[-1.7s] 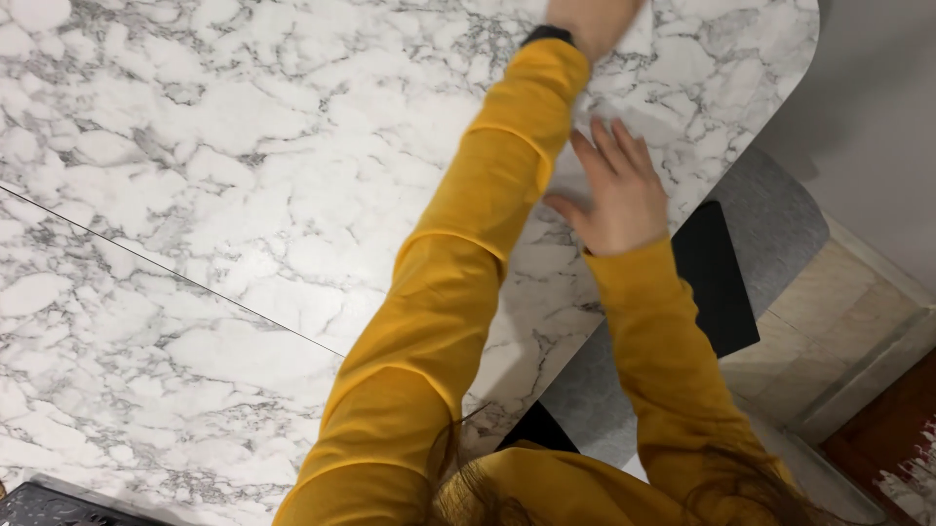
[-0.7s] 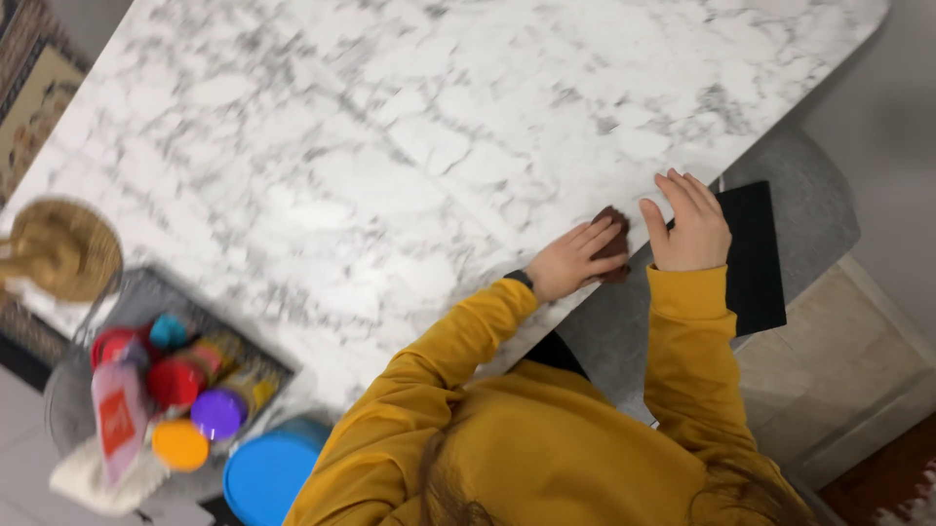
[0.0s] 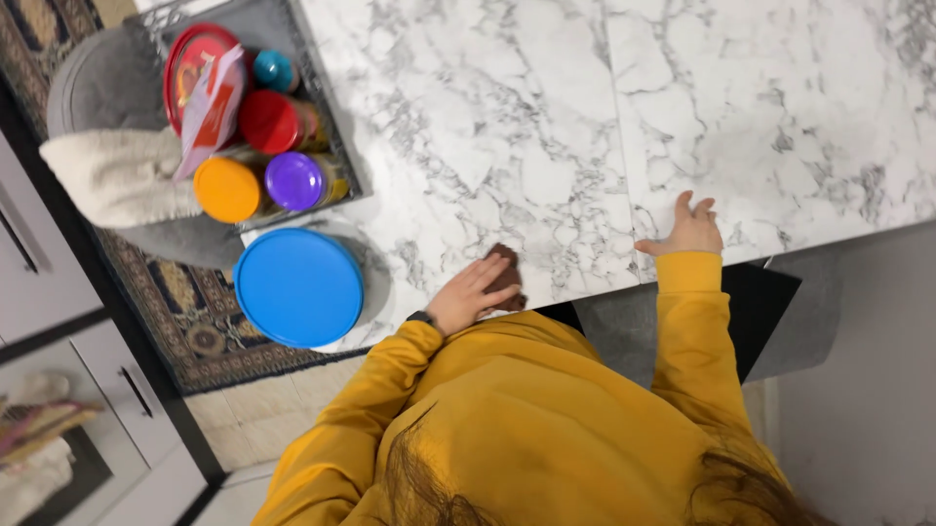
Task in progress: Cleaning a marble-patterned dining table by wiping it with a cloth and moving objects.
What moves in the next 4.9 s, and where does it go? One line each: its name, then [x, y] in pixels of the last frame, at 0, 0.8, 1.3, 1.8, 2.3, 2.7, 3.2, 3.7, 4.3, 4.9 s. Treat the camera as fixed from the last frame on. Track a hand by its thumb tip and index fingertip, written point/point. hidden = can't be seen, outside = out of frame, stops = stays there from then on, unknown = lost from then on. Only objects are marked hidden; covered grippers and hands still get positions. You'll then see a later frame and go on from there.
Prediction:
brown cleaning cloth: [505, 276] [431, 69] [615, 132] [427, 114] outside [660, 75] [523, 218] [432, 235] [429, 255] [423, 266]
left hand: [502, 310]/[519, 287] [463, 85]/[438, 51] [614, 164]/[635, 130] [445, 135]/[434, 97] outside [660, 111]/[684, 72] [534, 246]/[541, 218] [459, 251]/[440, 223] [450, 280]/[441, 254] [436, 291]/[433, 270]
right hand: [637, 247]/[688, 192] [636, 243]/[692, 187] [636, 245]/[690, 190] [636, 243]/[691, 190] [639, 240]/[693, 185] [638, 240]/[693, 185] [639, 247]/[691, 192] [534, 229]/[533, 189] [361, 213]/[346, 191] [350, 205]/[355, 208]

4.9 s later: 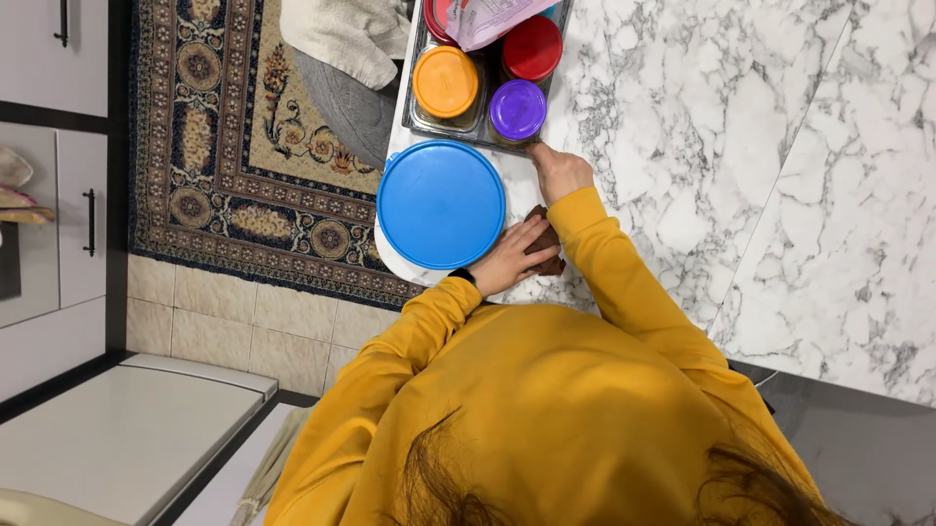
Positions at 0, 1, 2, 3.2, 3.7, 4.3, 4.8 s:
brown cleaning cloth: [544, 241] [548, 238] [558, 214] hidden hidden [871, 11] [772, 168]
round container with blue lid: [440, 205] [447, 202] [435, 184] stops
left hand: [538, 269]/[559, 248] [553, 258]/[568, 233] [558, 243]/[576, 210] unknown
right hand: [537, 154]/[537, 158] [458, 266]/[442, 234] [616, 261]/[639, 218] [701, 275]/[753, 240] [702, 274]/[753, 234] [695, 278]/[753, 236] [684, 287]/[743, 246]

